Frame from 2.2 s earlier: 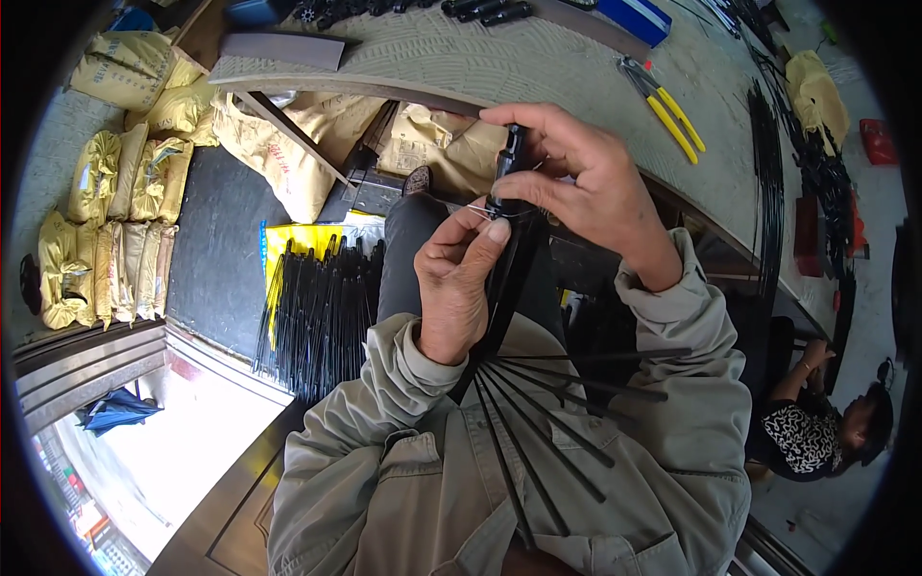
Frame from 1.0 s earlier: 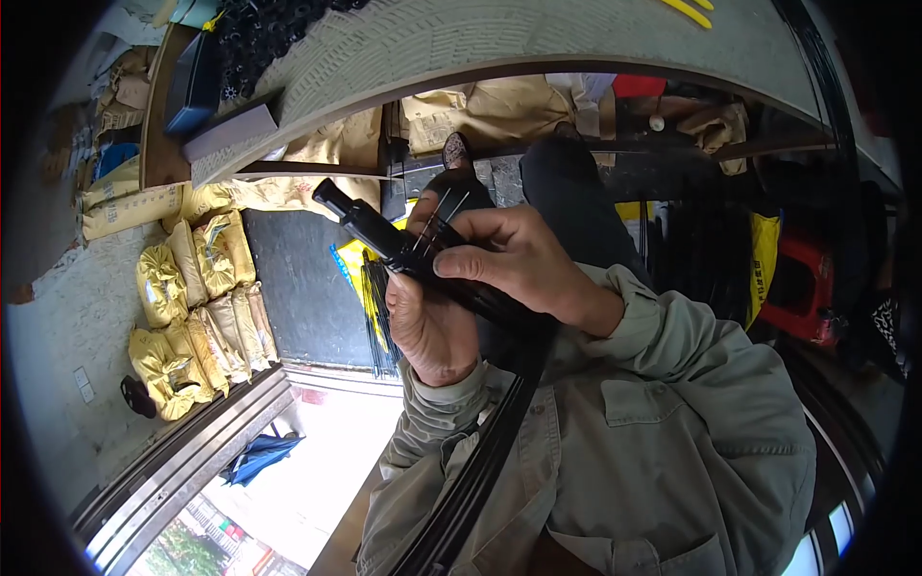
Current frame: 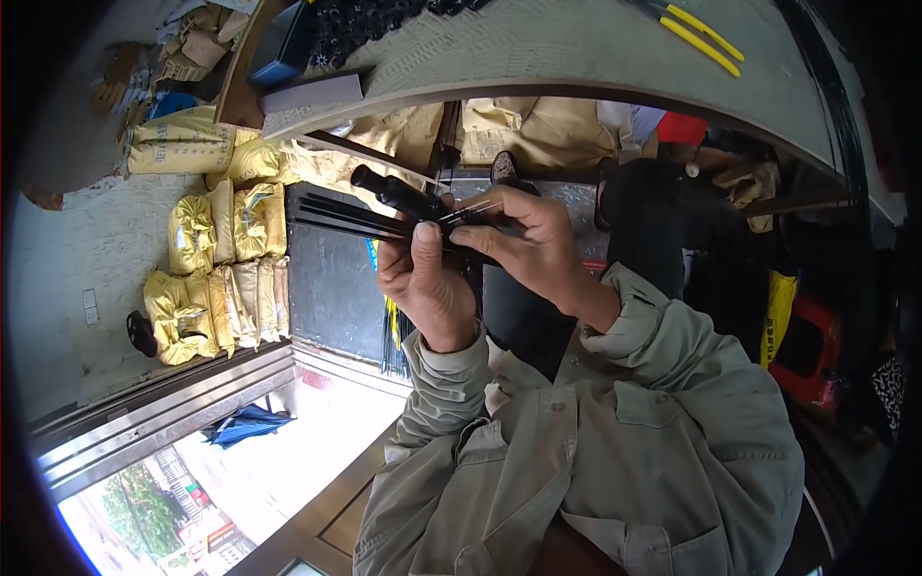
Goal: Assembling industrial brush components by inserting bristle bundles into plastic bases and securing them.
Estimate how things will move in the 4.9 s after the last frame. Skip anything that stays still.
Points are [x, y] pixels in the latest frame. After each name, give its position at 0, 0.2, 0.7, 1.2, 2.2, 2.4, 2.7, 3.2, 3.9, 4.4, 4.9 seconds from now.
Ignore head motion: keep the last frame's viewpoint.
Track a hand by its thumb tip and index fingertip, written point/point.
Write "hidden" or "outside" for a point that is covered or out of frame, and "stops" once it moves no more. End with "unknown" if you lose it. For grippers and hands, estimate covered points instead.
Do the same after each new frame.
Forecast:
bundle of black ribs with plastic runner and wire: [439, 230] [437, 245] [436, 251] [433, 256] [427, 261] [428, 263] [428, 264] [424, 273] [425, 292] [460, 238] [469, 251]
yellow-handled pliers: [691, 32] [691, 32] [691, 32] [691, 32] [691, 32] [691, 32] [691, 32] [691, 32] [691, 32] [691, 32] [655, 61]
left hand: [427, 227]/[414, 199] [410, 238]/[401, 212] [419, 244]/[418, 218] [404, 255]/[400, 228] [386, 259]/[403, 229] [389, 264]/[405, 234] [388, 275]/[407, 234] [403, 290]/[438, 245] [431, 314]/[452, 257] [509, 232]/[485, 202] [518, 261]/[502, 252]
right hand: [461, 235]/[462, 215] [447, 236]/[453, 218] [437, 244]/[443, 221] [444, 253]/[454, 242] [446, 262]/[452, 247] [442, 262]/[446, 249] [445, 267]/[446, 251] [448, 288]/[462, 245] [460, 297]/[449, 235] [668, 67]/[678, 54] [685, 106]/[682, 113]

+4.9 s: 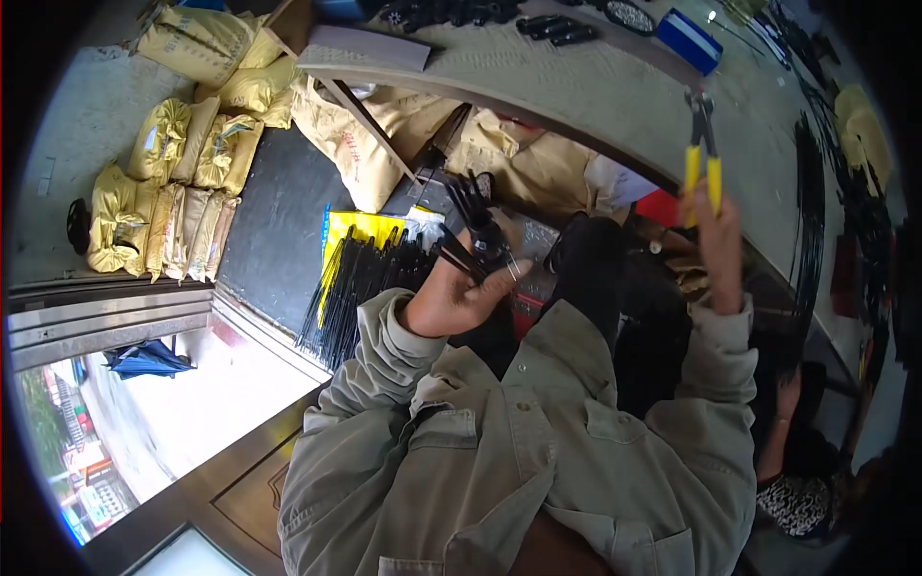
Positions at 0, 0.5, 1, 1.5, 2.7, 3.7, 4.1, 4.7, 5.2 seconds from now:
bundle of black ribs with plastic runner and wire: [483, 245] [485, 253] [495, 260] [496, 309] [493, 286] [423, 266] [442, 295] [432, 263] [453, 234]
yellow-handled pliers: [702, 156] [606, 245] [576, 282] [591, 340] [596, 272] [589, 250] [610, 301] [599, 249] [583, 239]
left hand: [524, 268]/[514, 255] [509, 272]/[507, 252] [509, 276]/[506, 236] [524, 361]/[552, 297] [545, 330]/[539, 259] [474, 264]/[435, 182] [489, 342]/[505, 244] [500, 309]/[497, 239] [441, 241]/[493, 211]
right hand: [691, 191]/[685, 195] [637, 215]/[624, 203] [613, 251]/[614, 249] [637, 382]/[604, 334] [596, 301]/[599, 267] [556, 258]/[558, 233] [572, 320]/[571, 272] [588, 296]/[577, 259] [585, 284]/[578, 257]

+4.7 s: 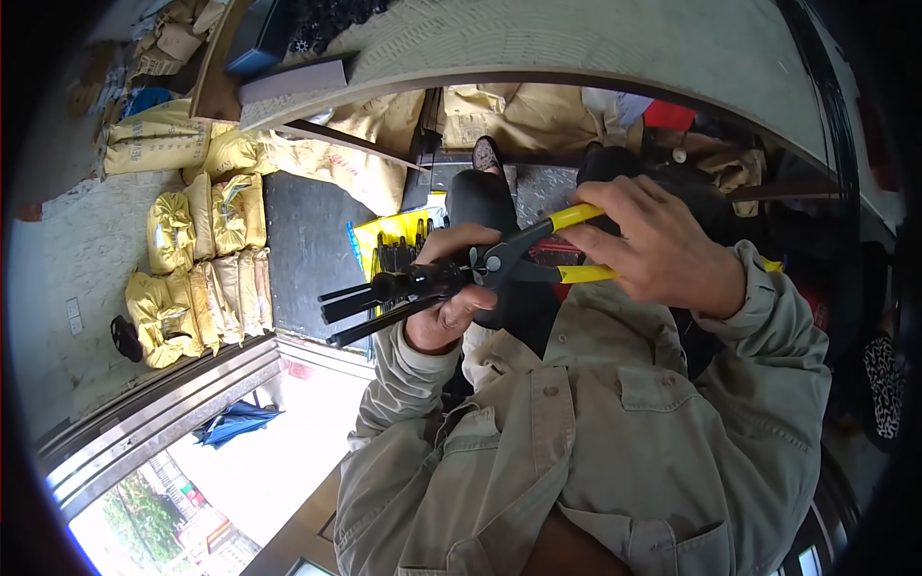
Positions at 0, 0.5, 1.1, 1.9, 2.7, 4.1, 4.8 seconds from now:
bundle of black ribs with plastic runner and wire: [418, 285] [426, 250] [411, 196] [390, 217] [413, 195] [461, 290] [393, 273]
yellow-handled pliers: [550, 249] [547, 231] [478, 268] [495, 226] outside [576, 259] [478, 245]
left hand: [499, 312]/[481, 231] [406, 270]/[467, 202] [360, 196]/[464, 189] [356, 241]/[434, 199] [397, 193]/[453, 174] [440, 321]/[498, 249] [394, 285]/[439, 235]
right hand: [600, 261]/[572, 227] [595, 246]/[577, 220] [526, 296]/[521, 295] [542, 249]/[537, 215] outside [501, 311]/[505, 281] [529, 238]/[517, 217]

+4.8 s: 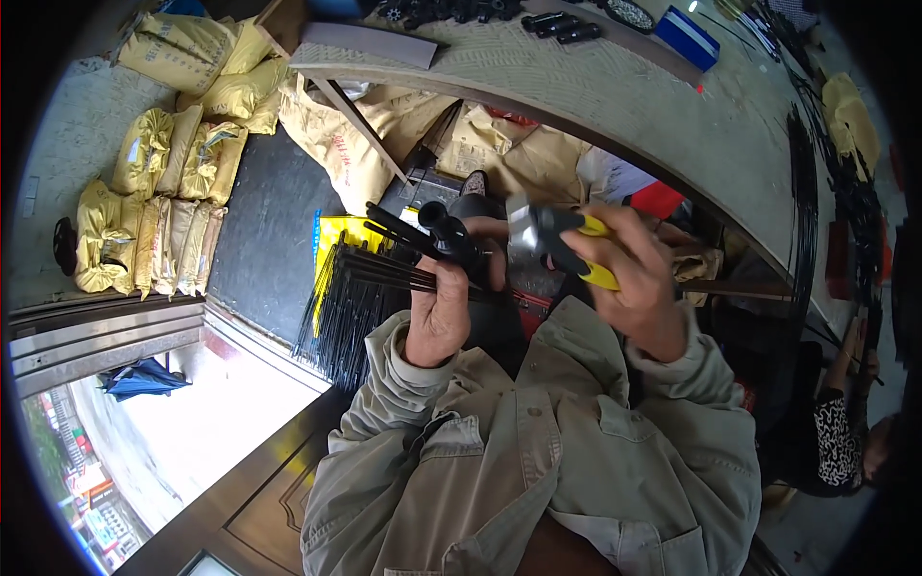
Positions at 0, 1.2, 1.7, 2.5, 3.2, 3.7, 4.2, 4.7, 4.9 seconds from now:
bundle of black ribs with plastic runner and wire: [447, 252] [453, 259] [469, 272] [513, 231] [560, 223] [552, 257] [493, 182] [535, 148] [578, 162]
yellow-handled pliers: [569, 245] [582, 251] [617, 264] [688, 96] stops
round black plastic cap: hidden hidden hidden hidden hidden hidden hidden [554, 93] [597, 116]
left hand: [452, 263]/[497, 233] [450, 272]/[500, 230] [469, 298]/[516, 264] [317, 187]/[368, 165] [570, 239]/[557, 206] [560, 262]/[567, 232] [520, 195]/[524, 169] [571, 168]/[555, 134] [612, 175]/[595, 138]
right hand: [573, 259]/[572, 238] [599, 267]/[590, 243] [626, 302]/[614, 283] [598, 278]/[572, 227] [548, 246]/[541, 230] [565, 284]/[575, 256] [511, 17]/[510, 10] [581, 73]/[552, 72] [616, 103]/[588, 98]

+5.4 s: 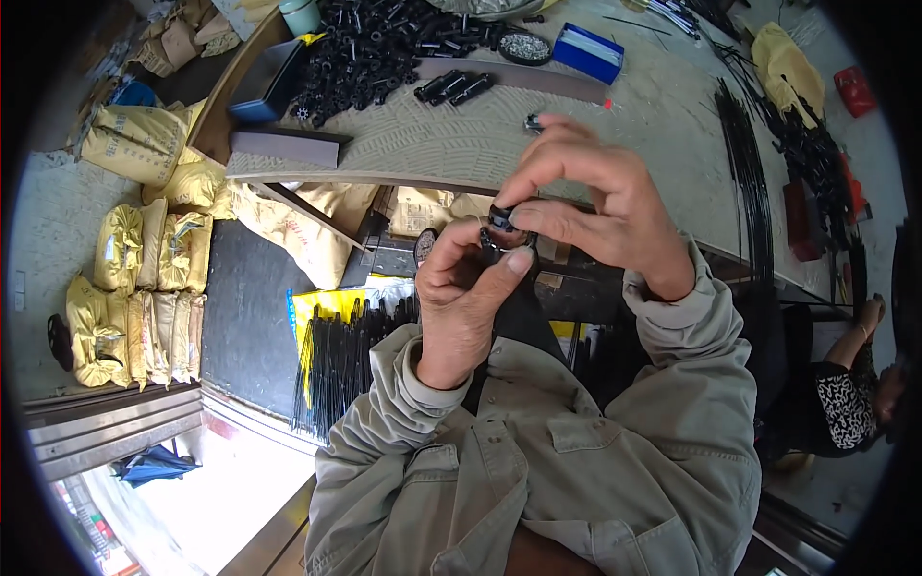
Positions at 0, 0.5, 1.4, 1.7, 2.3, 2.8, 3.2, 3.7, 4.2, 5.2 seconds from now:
bundle of black ribs with plastic runner and wire: [497, 248] [480, 259] [451, 313] [428, 317] [414, 353] [413, 334] [407, 328] [422, 360] [434, 358] [402, 336]
yellow-handled pliers: [536, 125] [536, 125] [536, 125] [536, 125] [536, 125] [536, 125] [536, 125] [536, 125] [536, 125] [492, 240]
round black plastic cap: [503, 217] [498, 246] [452, 293] [436, 309] [424, 353] [411, 326] [402, 320] [410, 361] [428, 357] [396, 329]
left hand: [522, 259]/[502, 228] [489, 279]/[472, 236] [436, 313]/[433, 277] [420, 329]/[429, 294] [411, 374]/[424, 341] [402, 341]/[407, 309] [420, 326]/[399, 286] [433, 373]/[420, 312] [465, 378]/[454, 338] [386, 351]/[428, 335]
right hand: [522, 236]/[509, 202] [507, 255]/[505, 235] [467, 338]/[472, 301] [444, 350]/[464, 313] [450, 377]/[447, 338] [423, 346]/[439, 316] [424, 323]/[422, 291] [446, 346]/[436, 334] [455, 349]/[440, 336] [523, 273]/[517, 268]

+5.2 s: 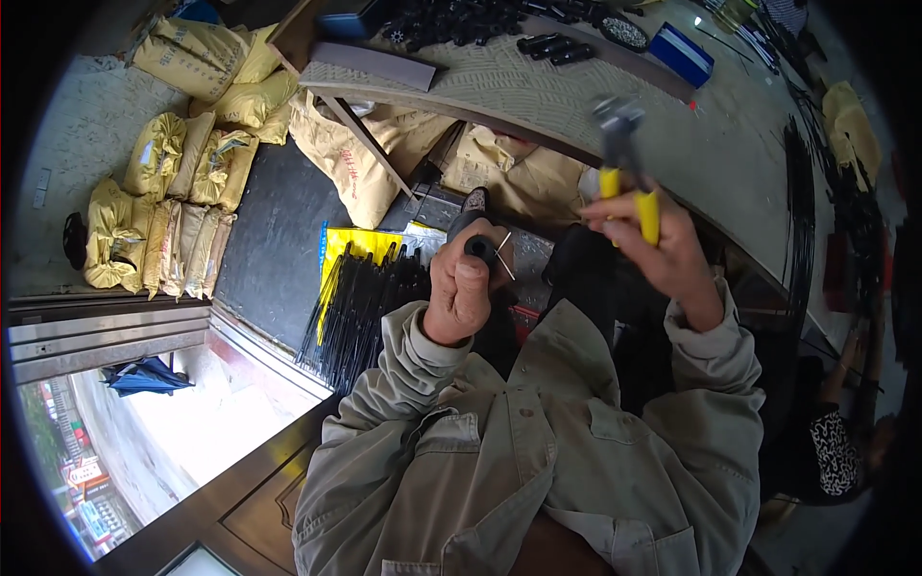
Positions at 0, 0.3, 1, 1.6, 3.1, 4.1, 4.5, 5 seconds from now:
bundle of black ribs with plastic runner and wire: [483, 259] [491, 262] [482, 258] [508, 316] [471, 246] [478, 221] [501, 237] [516, 296]
yellow-handled pliers: [624, 170] [611, 216] [566, 266] [598, 326] [603, 153] [629, 8] [641, 138] [631, 254]
round black plastic cap: [478, 251] [487, 258] [478, 254] [503, 314] [469, 243] [476, 219] [499, 234] [513, 292]
left hand: [470, 267]/[503, 268] [477, 278]/[504, 245] [484, 260]/[509, 233] [537, 356]/[550, 274] [450, 245]/[491, 212] [460, 214]/[503, 212] [476, 227]/[524, 222] [496, 304]/[533, 273]
right hand: [611, 228]/[604, 223] [621, 177]/[611, 173] [585, 257]/[584, 244] [620, 313]/[621, 273] [588, 200]/[584, 200] [635, 27]/[641, 21] [577, 218]/[577, 211] [538, 309]/[549, 278]

